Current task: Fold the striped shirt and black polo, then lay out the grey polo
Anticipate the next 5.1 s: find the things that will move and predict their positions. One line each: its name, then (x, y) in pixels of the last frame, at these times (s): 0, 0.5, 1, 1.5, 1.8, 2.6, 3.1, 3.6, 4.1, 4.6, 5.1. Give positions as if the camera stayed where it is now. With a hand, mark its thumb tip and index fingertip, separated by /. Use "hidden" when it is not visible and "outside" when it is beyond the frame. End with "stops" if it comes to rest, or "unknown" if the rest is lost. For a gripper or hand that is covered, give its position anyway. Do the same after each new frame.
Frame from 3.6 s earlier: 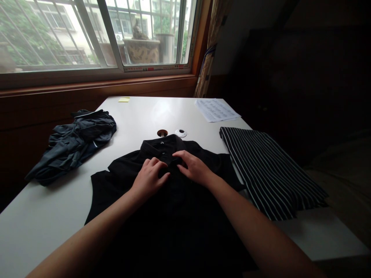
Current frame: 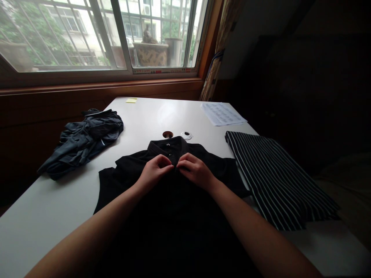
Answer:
left hand: (174, 166)/(171, 164) (174, 166)/(171, 165) (174, 166)/(170, 166) (174, 166)/(170, 167) (174, 166)/(171, 166) (173, 165)/(170, 165) (174, 167)/(170, 166) (173, 165)/(169, 165) (171, 166)/(164, 166) (173, 165)/(166, 165) (173, 166)/(164, 168)

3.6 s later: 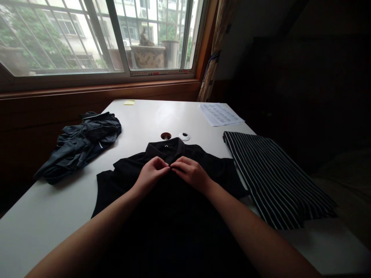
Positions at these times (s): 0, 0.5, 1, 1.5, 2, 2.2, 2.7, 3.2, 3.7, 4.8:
left hand: (171, 167)/(167, 167) (169, 168)/(162, 167) (171, 167)/(164, 167) (171, 168)/(162, 170) (169, 169)/(160, 170) (169, 168)/(160, 169) (172, 167)/(163, 169) (170, 169)/(160, 170) (171, 170)/(161, 169) (170, 170)/(163, 161)

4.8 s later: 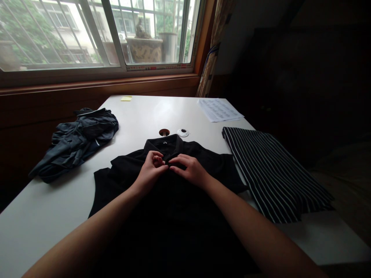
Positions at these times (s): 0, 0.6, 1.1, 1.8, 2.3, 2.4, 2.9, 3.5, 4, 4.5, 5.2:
left hand: (169, 166)/(162, 157) (169, 166)/(164, 158) (166, 168)/(165, 167) (162, 168)/(163, 156) (166, 172)/(172, 166) (167, 173)/(175, 166) (168, 173)/(173, 162) (168, 172)/(170, 158) (165, 168)/(169, 158) (164, 167)/(171, 160) (162, 163)/(167, 157)
right hand: (172, 169)/(169, 164) (173, 168)/(171, 166) (175, 166)/(172, 164) (171, 180)/(167, 163) (182, 157)/(176, 155) (182, 156)/(176, 153) (181, 158)/(175, 150) (176, 167)/(169, 158) (176, 167)/(169, 159) (177, 166)/(171, 160) (177, 161)/(174, 160)

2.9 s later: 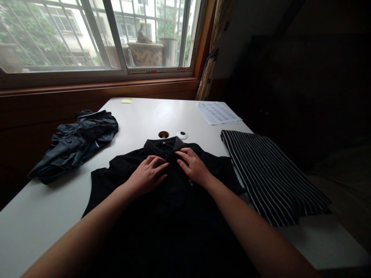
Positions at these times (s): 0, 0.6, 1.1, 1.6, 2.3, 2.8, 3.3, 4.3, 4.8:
left hand: (166, 175)/(172, 164) (167, 174)/(168, 160) (164, 170)/(168, 160) (163, 170)/(170, 162) (161, 165)/(166, 159) (162, 155)/(166, 153) (168, 155)/(170, 154) (173, 157)/(173, 157) (174, 158)/(173, 158)
right hand: (179, 161)/(174, 152) (175, 169)/(168, 160) (175, 169)/(168, 161) (176, 168)/(170, 162) (176, 163)/(173, 162) (182, 159)/(181, 155) (182, 156)/(183, 151) (180, 160)/(179, 155) (177, 161)/(177, 153)

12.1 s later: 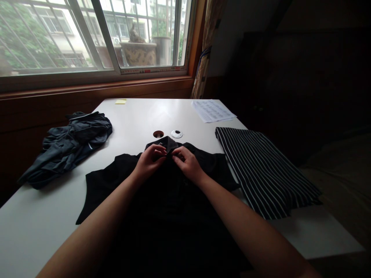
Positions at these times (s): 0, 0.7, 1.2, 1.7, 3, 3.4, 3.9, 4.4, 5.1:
right hand: (174, 157)/(172, 154) (174, 157)/(171, 155) (169, 162)/(169, 157) (171, 160)/(169, 156) (169, 163)/(169, 157) (169, 162)/(169, 157) (169, 164)/(169, 157) (170, 163)/(169, 157) (172, 160)/(169, 157)

